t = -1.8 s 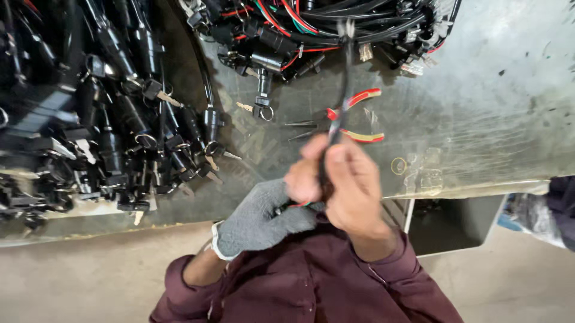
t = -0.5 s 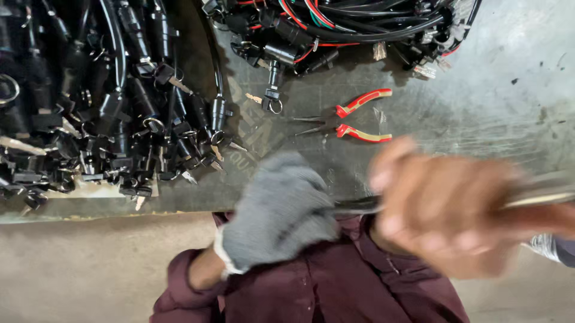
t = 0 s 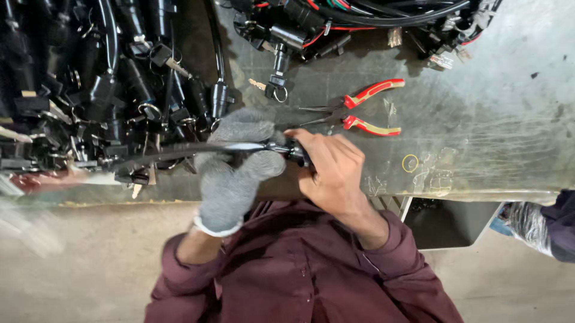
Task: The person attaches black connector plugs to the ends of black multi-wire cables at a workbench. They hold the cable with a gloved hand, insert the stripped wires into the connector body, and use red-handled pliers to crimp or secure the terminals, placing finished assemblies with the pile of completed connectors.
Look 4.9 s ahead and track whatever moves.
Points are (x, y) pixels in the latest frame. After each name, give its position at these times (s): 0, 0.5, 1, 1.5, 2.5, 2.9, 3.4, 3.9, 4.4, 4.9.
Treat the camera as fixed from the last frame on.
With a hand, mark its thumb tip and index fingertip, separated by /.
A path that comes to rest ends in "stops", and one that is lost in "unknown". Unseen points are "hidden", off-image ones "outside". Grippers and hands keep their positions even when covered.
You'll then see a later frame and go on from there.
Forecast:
red and yellow needle-nose pliers: (347, 112) (347, 112) (347, 112) (401, 151) (357, 164) (345, 158) (343, 162) (341, 173) (344, 138) (347, 108)
black cable with key switch: (207, 147) (203, 214) (185, 167) (195, 140) (206, 137) (201, 132) (202, 131) (216, 129) (193, 160) (198, 196)
left hand: (283, 158)/(270, 129) (295, 193)/(291, 179) (268, 170)/(282, 143) (285, 172)/(299, 153) (290, 184)/(307, 166) (285, 181)/(303, 143) (281, 186)/(303, 160) (275, 187)/(299, 185) (285, 195)/(288, 165) (275, 189)/(268, 176)
right hand: (300, 166)/(297, 140) (315, 176)/(300, 150) (319, 163)/(359, 117) (346, 166)/(363, 149) (337, 139)/(391, 147) (326, 137)/(368, 123) (323, 145)/(370, 147) (319, 148)/(368, 161) (302, 190)/(326, 123) (290, 180)/(290, 159)

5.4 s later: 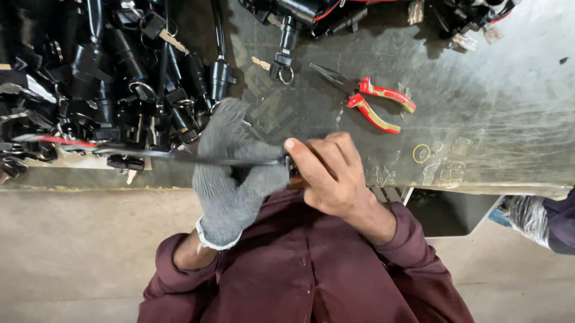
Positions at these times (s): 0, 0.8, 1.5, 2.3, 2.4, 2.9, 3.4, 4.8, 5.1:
red and yellow needle-nose pliers: (358, 92) (358, 92) (358, 92) (342, 154) (331, 150) (324, 151) (329, 163) (329, 100) (329, 100)
black cable with key switch: (202, 160) (232, 160) (293, 76) (357, 99) (363, 95) (337, 98) (374, 106) hidden hidden
left hand: (277, 167)/(253, 138) (313, 182)/(316, 146) (291, 144)/(299, 126) (287, 175)/(300, 138) (291, 184)/(297, 140) (304, 203)/(279, 132) (292, 178)/(275, 146) (142, 129)/(50, 71) (272, 121)/(260, 59)
right hand: (297, 165)/(290, 142) (307, 168)/(292, 162) (313, 136)/(314, 122) (322, 153)/(322, 137) (328, 147)/(322, 127) (321, 157)/(315, 137) (312, 160)/(332, 146) (339, 33)/(363, 1) outside

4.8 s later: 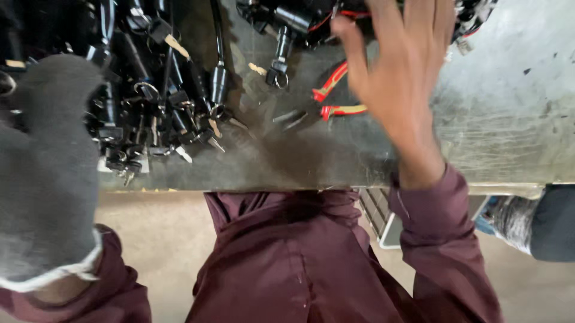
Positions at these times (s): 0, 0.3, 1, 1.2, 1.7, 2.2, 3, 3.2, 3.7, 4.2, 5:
black cable with key switch: hidden hidden (347, 120) (293, 169) (264, 167) (266, 185) (305, 101) (299, 154) (204, 173) (238, 99) (244, 86)
left hand: (150, 124)/(72, 66) (270, 120)/(261, 62) (296, 184)/(304, 181) (283, 164)/(295, 151) (176, 157)/(218, 146) (259, 191)/(273, 184) (274, 144)/(293, 134) (287, 153)/(288, 127) (295, 170)/(272, 133) (301, 158)/(288, 131) (292, 158)/(299, 146)
right hand: (330, 44)/(351, 16) outside (356, 122)/(341, 123) (296, 199)/(286, 207) (270, 186)/(284, 177) (264, 195)/(263, 168) (365, 134)/(380, 76) (287, 164)/(289, 127) (310, 161)/(297, 136) (308, 155)/(301, 152) (297, 169)/(286, 152)

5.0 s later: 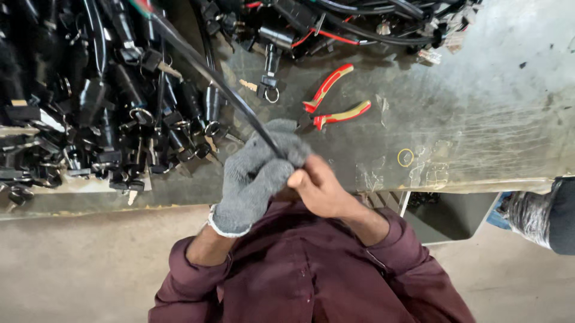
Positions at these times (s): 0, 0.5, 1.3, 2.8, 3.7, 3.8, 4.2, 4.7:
red and yellow needle-nose pliers: (314, 115) (318, 122) (311, 162) (320, 178) (319, 169) (315, 170) (315, 112) (317, 112)
black cable with key switch: (238, 101) (249, 88) (340, 123) (335, 112) (355, 155) (350, 146) hidden hidden
left hand: (287, 169)/(294, 156) (267, 161)/(273, 145) (273, 218)/(269, 188) (280, 191)/(283, 161) (296, 219)/(300, 161) (290, 198)/(287, 144) (139, 145)/(61, 101) (286, 184)/(238, 141)
right hand: (296, 177)/(285, 161) (314, 139)/(329, 98) (290, 163)/(303, 145) (305, 179)/(320, 164) (275, 168)/(302, 157) (284, 168)/(301, 153) (309, 111)/(334, 66) (359, 119)/(342, 116)

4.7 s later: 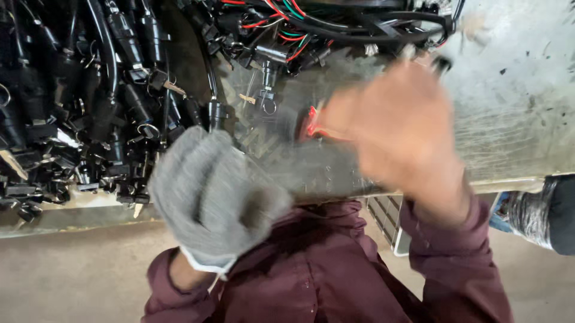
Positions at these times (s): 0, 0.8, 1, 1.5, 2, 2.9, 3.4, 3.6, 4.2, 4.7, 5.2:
red and yellow needle-nose pliers: (312, 123) (312, 123) (312, 123) (312, 123) (312, 123) (312, 123) (312, 123) (312, 123) (312, 123) (345, 132) (307, 166)
black cable with key switch: (436, 67) (276, 255) (258, 218) (319, 227) (277, 142) (209, 176) (230, 143) (214, 148) (241, 106) (326, 132) (321, 120)
left hand: (286, 188)/(240, 150) (274, 174)/(287, 169) (185, 192)/(216, 180) (336, 270)/(341, 235) (256, 198)/(275, 162) (283, 190)/(273, 159) (298, 186)/(297, 163) (293, 193)/(298, 167) (281, 169)/(283, 144) (280, 180)/(284, 156) (297, 203)/(271, 141)
right hand: (352, 126)/(335, 123) (274, 282)/(263, 262) (259, 234)/(267, 214) (501, 257)/(393, 260) (371, 100)/(359, 95) (290, 191)/(286, 153) (301, 178)/(293, 174) (292, 185)/(277, 175) (292, 169)/(293, 143) (322, 143)/(331, 130) (282, 164)/(304, 150)

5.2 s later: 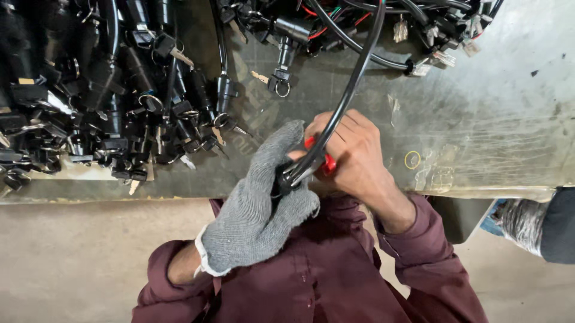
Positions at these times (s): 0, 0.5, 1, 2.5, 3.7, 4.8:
red and yellow needle-nose pliers: (319, 156) (314, 157) (323, 163) (328, 107) stops
black cable with key switch: hidden hidden hidden hidden (272, 202) (291, 111)
left hand: (305, 194)/(284, 126) (301, 183)/(283, 137) (271, 183)/(284, 143) (113, 124)/outside (206, 184)/(250, 177) (284, 168)/(299, 144)
right hand: (290, 151)/(315, 139) (303, 162)/(306, 142) (307, 171)/(327, 155) (338, 31)/(350, 9) (276, 209)/(277, 189) (327, 155)/(317, 106)

